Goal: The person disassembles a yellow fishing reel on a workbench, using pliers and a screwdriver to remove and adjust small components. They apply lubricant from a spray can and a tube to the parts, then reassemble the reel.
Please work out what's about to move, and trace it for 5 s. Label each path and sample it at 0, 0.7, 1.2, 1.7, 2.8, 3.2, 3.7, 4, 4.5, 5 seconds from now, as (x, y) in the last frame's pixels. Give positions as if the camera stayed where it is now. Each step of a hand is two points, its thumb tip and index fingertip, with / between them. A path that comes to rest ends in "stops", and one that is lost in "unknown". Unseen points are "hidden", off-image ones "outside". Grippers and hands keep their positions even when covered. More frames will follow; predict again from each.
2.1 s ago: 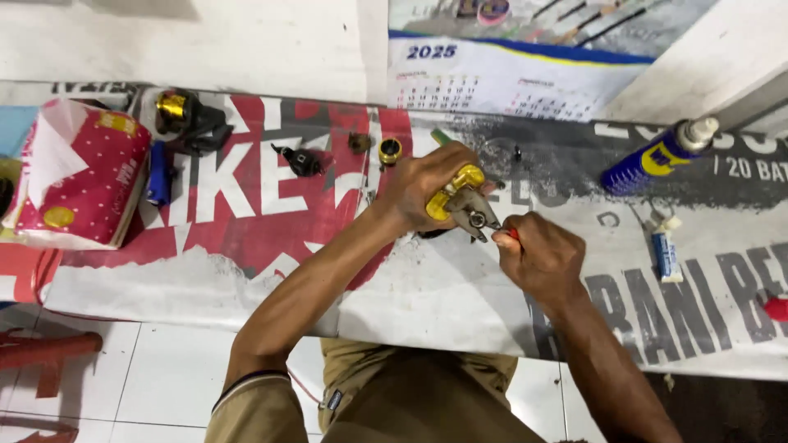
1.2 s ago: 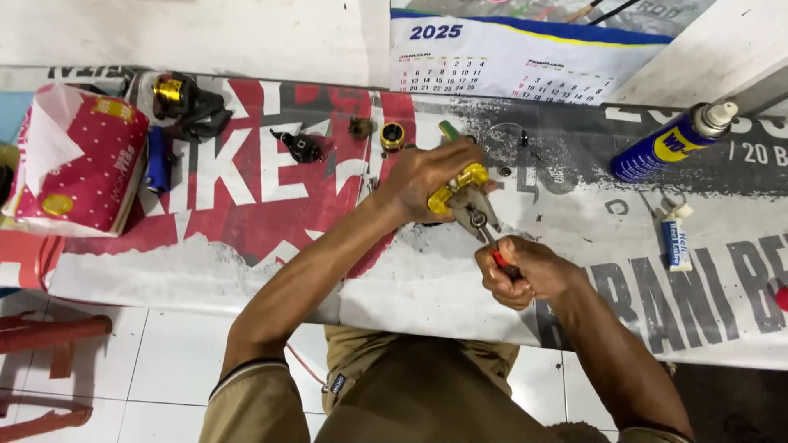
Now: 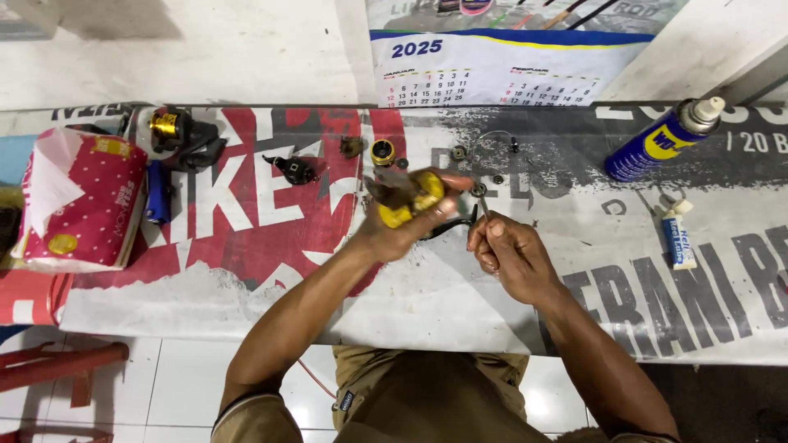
yellow and green handled pliers: (408, 199) (415, 188) (411, 205) (415, 219) (403, 205) (408, 193) (419, 192) (421, 193) (421, 188) (422, 186)
red and black handled screwdriver: (490, 221) (477, 251) (474, 214) hidden (477, 235) (503, 233) (500, 235) (501, 225) (495, 230) (487, 225)
small metal ball bearing: (479, 190) (462, 185) (461, 193) (463, 212) (461, 181) (465, 214) (458, 218) (455, 213) (455, 200) (444, 204)
left hand: (459, 203)/(469, 175) (453, 193)/(463, 181) (462, 196)/(472, 179) (469, 221)/(473, 199) (427, 201)/(431, 159) (421, 191)/(410, 120) (432, 197)/(424, 122) (434, 192)/(425, 119) (430, 186)/(443, 160) (430, 182)/(444, 148)
right hand: (496, 222)/(473, 249) (487, 223)/(468, 276) (476, 215)/(471, 239) (472, 217)/(470, 239) (486, 225)/(458, 230) (505, 238)/(490, 211) (505, 238)/(491, 215) (516, 226)/(503, 208) (494, 234)/(485, 209) (491, 231)/(486, 205)

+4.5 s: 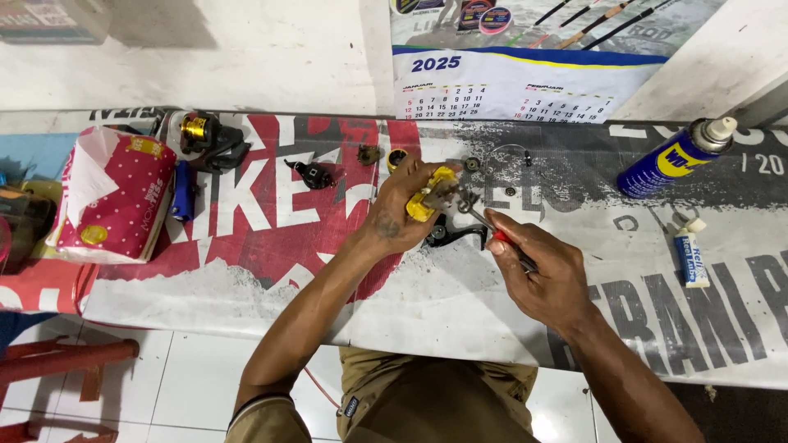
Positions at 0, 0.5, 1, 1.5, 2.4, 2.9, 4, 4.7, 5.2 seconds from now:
yellow and green handled pliers: (432, 194) (433, 192) (438, 192) (441, 195) (446, 202) (448, 198) (432, 202) (425, 208) (419, 207)
red and black handled screwdriver: (501, 236) (493, 231) (506, 233) (507, 237) (506, 245) (509, 244) (494, 241) (485, 247) (481, 248)
small metal ball bearing: (464, 206) (453, 209) (468, 218) (466, 216) (472, 224) (474, 216) (454, 224) (438, 231) (433, 231)
left hand: (441, 193)/(454, 168) (440, 189)/(455, 156) (442, 188)/(449, 156) (449, 197)/(460, 151) (463, 217)/(466, 173) (466, 201)/(473, 161) (457, 201)/(452, 179) (456, 199)/(447, 189) (449, 211)/(440, 189)
right hand: (501, 240)/(492, 215) (497, 237)/(494, 211) (509, 240)/(506, 216) (505, 240)/(500, 216) (501, 248)/(500, 226) (501, 248)/(498, 227) (488, 246)/(488, 219) (489, 260)/(480, 230) (482, 259)/(471, 233)

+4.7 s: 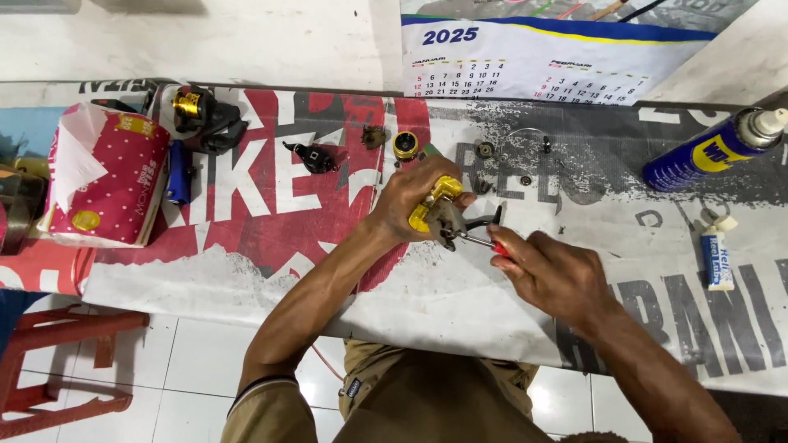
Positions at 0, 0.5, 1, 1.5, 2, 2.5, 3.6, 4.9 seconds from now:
yellow and green handled pliers: (435, 204) (428, 203) (428, 204) (468, 197) (501, 198) (496, 202) (472, 188) (454, 182)
red and black handled screwdriver: (499, 247) (494, 248) (495, 249) (533, 233) (543, 217) (535, 220) (536, 226) (523, 238)
small metal ball bearing: (448, 230) (443, 230) (442, 230) (504, 240) (536, 253) (530, 260) (507, 238) (470, 211)
left hand: (469, 195)/(459, 184) (461, 209)/(452, 184) (460, 206)/(453, 185) (503, 220)/(497, 161) (525, 164)/(520, 168) (522, 172)/(517, 177) (486, 152)/(488, 162) (478, 210)/(475, 164)
right hand: (502, 261)/(494, 229) (494, 260)/(484, 232) (493, 264)/(487, 234) (527, 241)/(520, 217) (535, 225)/(538, 206) (528, 227)/(525, 201) (535, 234)/(532, 211) (540, 243)/(530, 231)

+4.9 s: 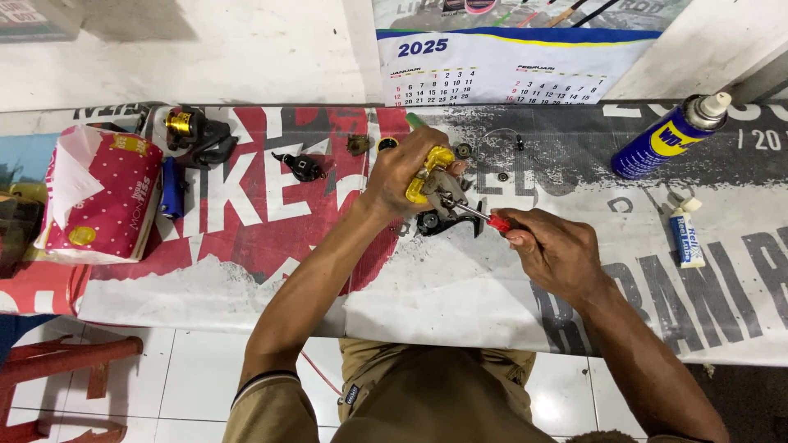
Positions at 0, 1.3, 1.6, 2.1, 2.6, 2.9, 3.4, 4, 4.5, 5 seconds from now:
yellow and green handled pliers: (430, 175) (450, 185) (450, 184) (445, 183) (445, 187) (442, 188) (445, 194) (442, 191) (465, 184) (505, 162)
red and black handled screwdriver: (497, 223) (518, 236) (514, 233) (516, 236) (514, 231) (513, 229) (514, 241) (509, 239) (523, 227) hidden
small metal ball bearing: (447, 201) (479, 226) (481, 223) (473, 222) (470, 226) (465, 228) (466, 239) (462, 234) (493, 226) (550, 202)
left hand: (454, 198)/(449, 157) (459, 153)/(461, 158) (456, 155)/(465, 158) (454, 155)/(462, 155) (471, 165)/(472, 158) (463, 167)/(467, 163) (459, 164)/(461, 167) (479, 194)/(465, 166) (486, 162)/(483, 152) (502, 136)/(511, 142)
right hand: (513, 225)/(503, 216) (501, 244)/(524, 223) (525, 243)/(522, 213) (504, 241)/(526, 222) (506, 241)/(511, 218) (514, 243)/(511, 213) (507, 244)/(523, 225) (535, 241)/(517, 230) (535, 229)/(514, 205) (646, 148)/(745, 105)

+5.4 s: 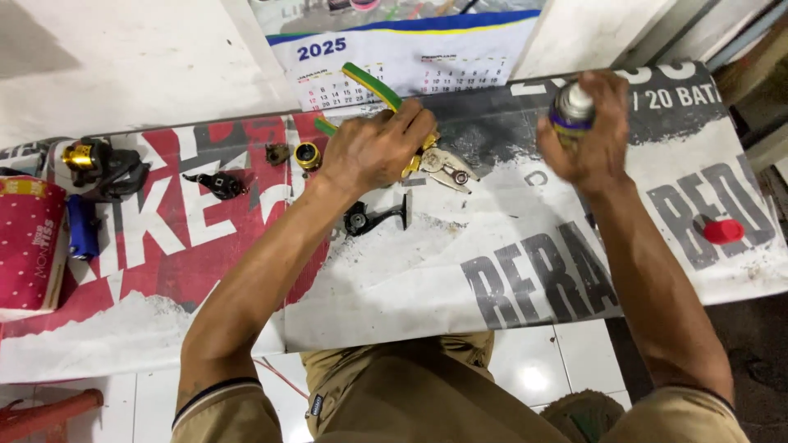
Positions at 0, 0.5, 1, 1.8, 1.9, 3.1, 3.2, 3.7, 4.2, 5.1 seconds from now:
yellow and green handled pliers: (412, 148) (406, 142) (406, 142) (400, 144) (397, 146) (348, 162) stops
small metal ball bearing: (461, 177) (455, 163) (456, 161) (448, 164) (444, 165) (381, 187) (377, 185) (377, 190) (379, 190) (369, 195)
blue WD-40 spray can: (570, 119) (493, 187) (490, 184) (545, 138) (550, 131) stops
left hand: (401, 124)/(413, 124) (395, 123)/(417, 123) (392, 122)/(419, 118) (382, 132)/(399, 124) (381, 144)/(394, 127) (372, 165)/(359, 131) (367, 164)/(354, 131) (373, 158)/(357, 135) (376, 170)/(359, 133) (374, 164)/(358, 139)
right hand: (546, 110)/(578, 76) (481, 203)/(472, 152) (488, 190)/(468, 151) (519, 128)/(562, 75) (526, 121)/(578, 67) (424, 200)/(419, 178) (432, 200)/(419, 179) (418, 202)/(431, 184) (419, 198)/(436, 183) (418, 212)/(424, 200)

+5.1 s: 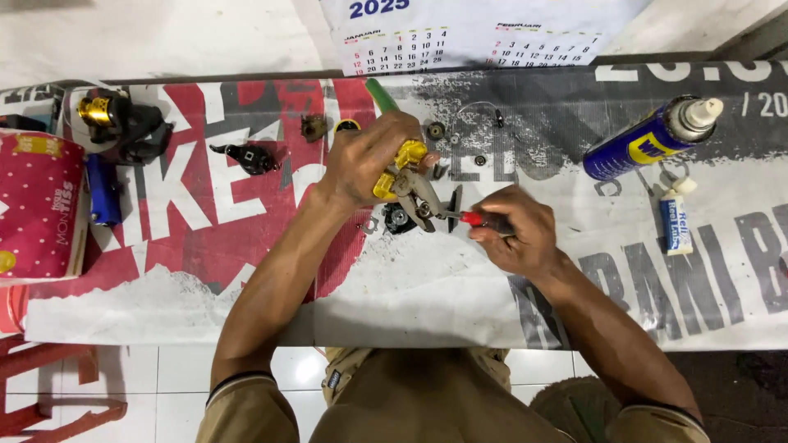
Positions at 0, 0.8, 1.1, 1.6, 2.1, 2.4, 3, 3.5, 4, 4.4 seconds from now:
yellow and green handled pliers: (399, 169) (399, 148) (403, 154) (402, 155) (406, 160) (408, 160) (409, 165) stops
red and black handled screwdriver: (477, 219) (482, 201) (474, 204) (478, 199) (490, 205) (486, 205) stops
small metal ball bearing: (425, 209) (429, 174) (433, 181) (432, 180) (439, 188) (444, 191) (442, 196) (443, 199) stops
left hand: (437, 175)/(419, 139) (433, 155)/(413, 121) (435, 170)/(420, 127) (428, 164)/(414, 129) (421, 170)/(419, 131) (424, 169)/(420, 132) (430, 183)/(426, 134) (429, 184)/(426, 135) (428, 175)/(425, 138) (431, 171)/(425, 138)
right hand: (473, 227)/(481, 212) (469, 216)/(500, 194) (481, 217)/(475, 209) (485, 205)/(480, 200) (478, 211)/(501, 198) (476, 209)/(491, 199) (489, 226)/(480, 190) (481, 212)/(481, 206) (466, 217)/(493, 203) (465, 223)/(487, 201)

